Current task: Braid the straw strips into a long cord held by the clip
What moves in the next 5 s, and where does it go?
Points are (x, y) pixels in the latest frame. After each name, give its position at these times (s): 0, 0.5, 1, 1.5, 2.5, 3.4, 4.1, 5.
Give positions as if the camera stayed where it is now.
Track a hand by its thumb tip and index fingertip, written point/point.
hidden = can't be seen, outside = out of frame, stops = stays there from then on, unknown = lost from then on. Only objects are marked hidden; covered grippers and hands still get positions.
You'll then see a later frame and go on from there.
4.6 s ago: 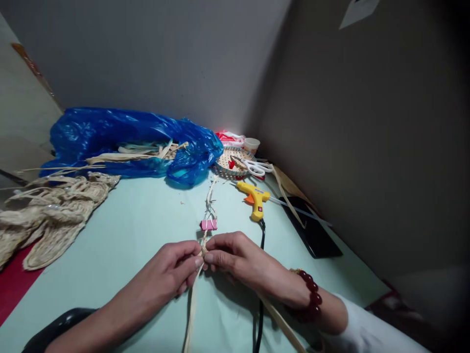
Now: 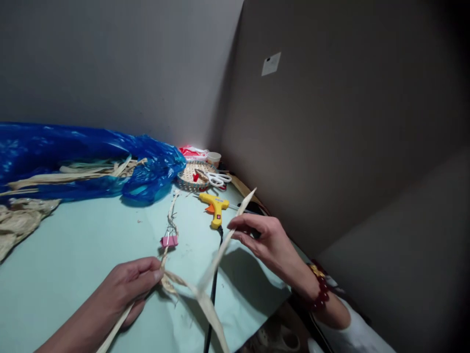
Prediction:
left hand: (172, 266)/(165, 287) (171, 268)/(165, 286) (169, 276)/(165, 284) (167, 280)/(169, 279) (170, 279)/(164, 286) (168, 275)/(161, 292) (167, 271)/(163, 292) unknown
right hand: (231, 234)/(228, 233) (206, 275)/(194, 277) (202, 285)/(203, 297) (196, 293)/(182, 299) (180, 283)/(182, 293) (160, 310)/(156, 324) (169, 279)/(171, 273) (166, 275)/(177, 287)

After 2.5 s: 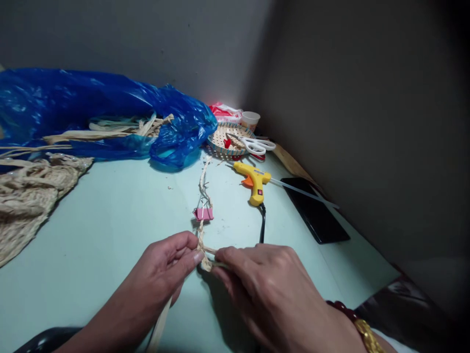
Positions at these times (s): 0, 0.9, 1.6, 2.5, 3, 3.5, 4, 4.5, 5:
right hand: (224, 271)/(224, 279) (203, 300)/(197, 309) (213, 269)/(213, 259) (204, 255)/(219, 273) (206, 259)/(222, 279) (201, 254)/(221, 282) (197, 256)/(206, 281) (206, 251)/(212, 282) (225, 265)/(224, 280)

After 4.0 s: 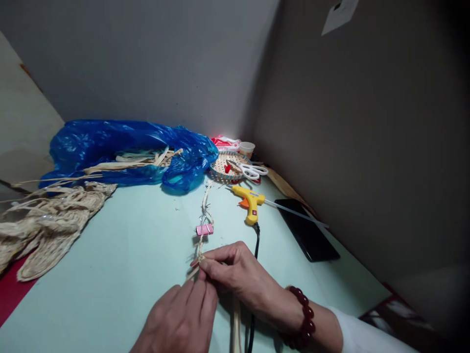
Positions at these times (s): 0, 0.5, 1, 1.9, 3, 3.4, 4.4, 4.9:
braided straw cord with loose strips: (200, 259) (203, 259) (205, 264) (203, 262) (198, 268) (199, 270) (198, 274) (201, 271)
left hand: (204, 301)/(212, 287) (211, 259)/(203, 273) (212, 267)/(202, 277) (206, 272)/(201, 286) (205, 274)/(198, 285) (201, 277)/(189, 300) (198, 315)/(210, 321) (205, 280)/(194, 300)
right hand: (198, 264)/(205, 287) (205, 261)/(209, 288) (221, 277)/(220, 289) (213, 280)/(213, 292) (198, 269)/(204, 286) (203, 272)/(205, 288) (206, 280)/(201, 296) (203, 277)/(201, 288)

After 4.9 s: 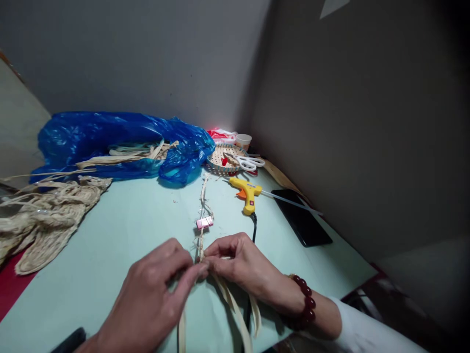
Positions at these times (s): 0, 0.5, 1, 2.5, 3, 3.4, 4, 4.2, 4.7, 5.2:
left hand: (205, 266)/(195, 285) (201, 263)/(203, 279) (202, 262)/(192, 282) (201, 268)/(187, 298) (195, 284)/(199, 299) (190, 286)/(203, 295) (209, 256)/(208, 258) (212, 258)/(209, 268) (213, 265)/(206, 281) (210, 265)/(201, 285)
right hand: (203, 263)/(202, 274) (209, 264)/(206, 281) (215, 267)/(214, 277) (205, 261)/(201, 275) (207, 266)/(223, 282) (206, 267)/(228, 278) (211, 259)/(208, 288) (209, 261)/(205, 289) (218, 275)/(217, 295) (206, 314)/(198, 305)

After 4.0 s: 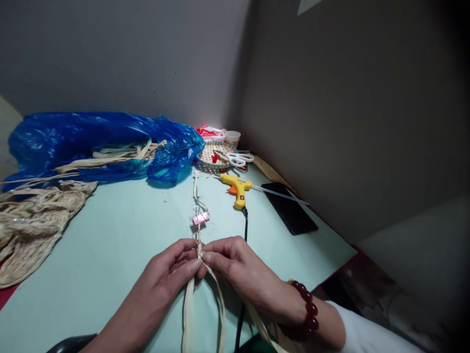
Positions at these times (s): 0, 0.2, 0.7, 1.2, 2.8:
left hand: (202, 251)/(201, 253) (205, 253)/(202, 262) (206, 259)/(200, 275) (203, 259)/(195, 280) unknown
right hand: (204, 254)/(202, 281) (202, 256)/(198, 282) (211, 268)/(211, 287) (200, 305)/(192, 298) (198, 265)/(201, 272)

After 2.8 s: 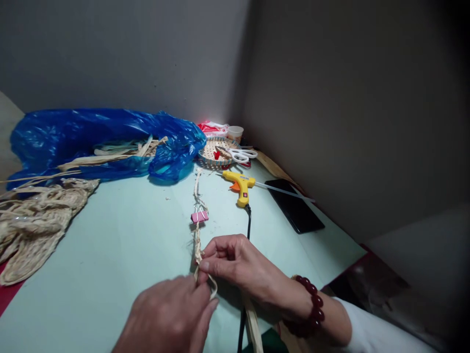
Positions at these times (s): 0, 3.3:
braided straw cord with loose strips: (198, 259) (158, 248)
pink binder clip: (200, 216) (175, 211)
right hand: (198, 266)/(202, 273) (185, 200)/(189, 208)

